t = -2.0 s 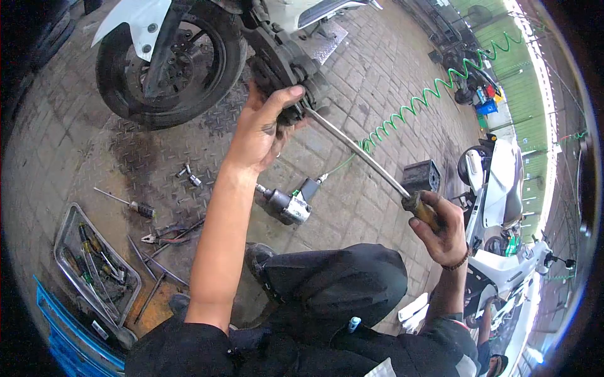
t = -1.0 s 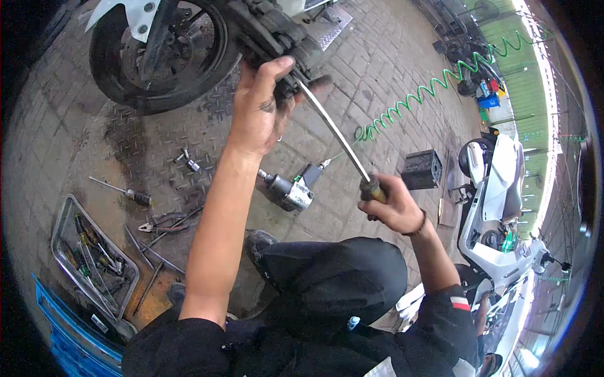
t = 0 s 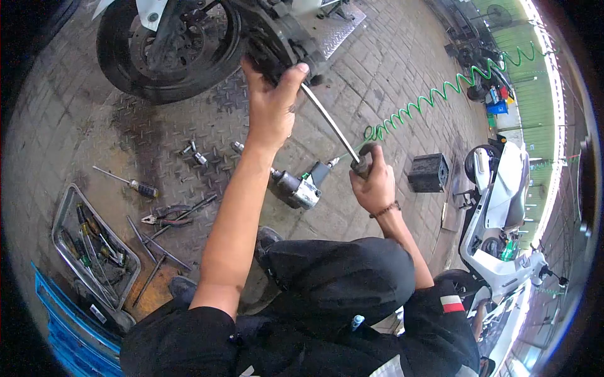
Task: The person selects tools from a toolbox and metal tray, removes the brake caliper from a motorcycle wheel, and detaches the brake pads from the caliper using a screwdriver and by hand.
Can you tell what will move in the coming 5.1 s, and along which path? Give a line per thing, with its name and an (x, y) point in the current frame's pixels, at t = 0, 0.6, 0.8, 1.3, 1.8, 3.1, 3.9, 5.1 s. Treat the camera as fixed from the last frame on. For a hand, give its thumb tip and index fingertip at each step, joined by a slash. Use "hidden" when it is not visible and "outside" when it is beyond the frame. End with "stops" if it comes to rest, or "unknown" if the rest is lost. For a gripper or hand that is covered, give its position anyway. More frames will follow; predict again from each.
black brake caliper with bracket: (283, 47) (300, 47) (302, 41) (300, 47) (307, 57) (284, 59) (278, 40) (276, 69)
large yellow-handled screwdriver: (342, 138) (338, 140) (339, 136) (352, 146) (387, 163) (361, 145) (347, 108) (342, 132)
left hand: (305, 65)/(274, 48) (258, 34)/(299, 23) (278, 35)/(305, 29) (288, 31)/(312, 33) (292, 35)/(317, 39) (251, 33)/(279, 33) (276, 36)/(248, 31) (250, 44)/(273, 47)
right hand: (357, 172)/(366, 154) (342, 177)/(350, 162) (341, 176)/(349, 160) (358, 190)/(366, 176) (412, 212)/(415, 208) (382, 197)/(384, 188) (371, 148)/(372, 135) (373, 183)/(372, 175)

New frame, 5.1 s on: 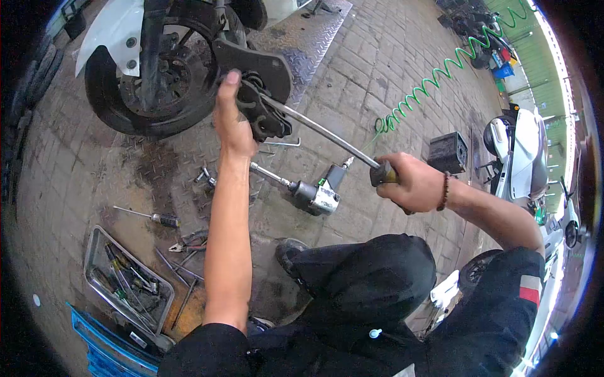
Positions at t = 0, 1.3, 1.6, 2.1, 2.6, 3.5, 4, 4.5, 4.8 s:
black brake caliper with bracket: (258, 92) (252, 93) (258, 87) (221, 89) (241, 93) (260, 94) (257, 95) (254, 86) (244, 80)
large yellow-handled screwdriver: (340, 141) (334, 131) (335, 128) (298, 215) (263, 219) stops
dark worn brake pad: hidden hidden hidden hidden (251, 114) (279, 120) (278, 122) (288, 127) (279, 185)
left hand: (223, 75)/(250, 69) (229, 72)/(240, 66) (231, 64)/(248, 61) (179, 77)/(236, 59) (197, 74)/(242, 57) (223, 70)/(250, 59) (222, 69)/(253, 60) (214, 64)/(251, 53) (217, 74)/(242, 69)
right hand: (381, 189)/(381, 179) (384, 161)/(382, 153) (380, 161)/(378, 148) (326, 228)/(329, 214) (273, 149)/(291, 129) (293, 144)/(306, 125) (296, 138)/(304, 129) (310, 150)/(317, 143) (278, 192)/(281, 186)

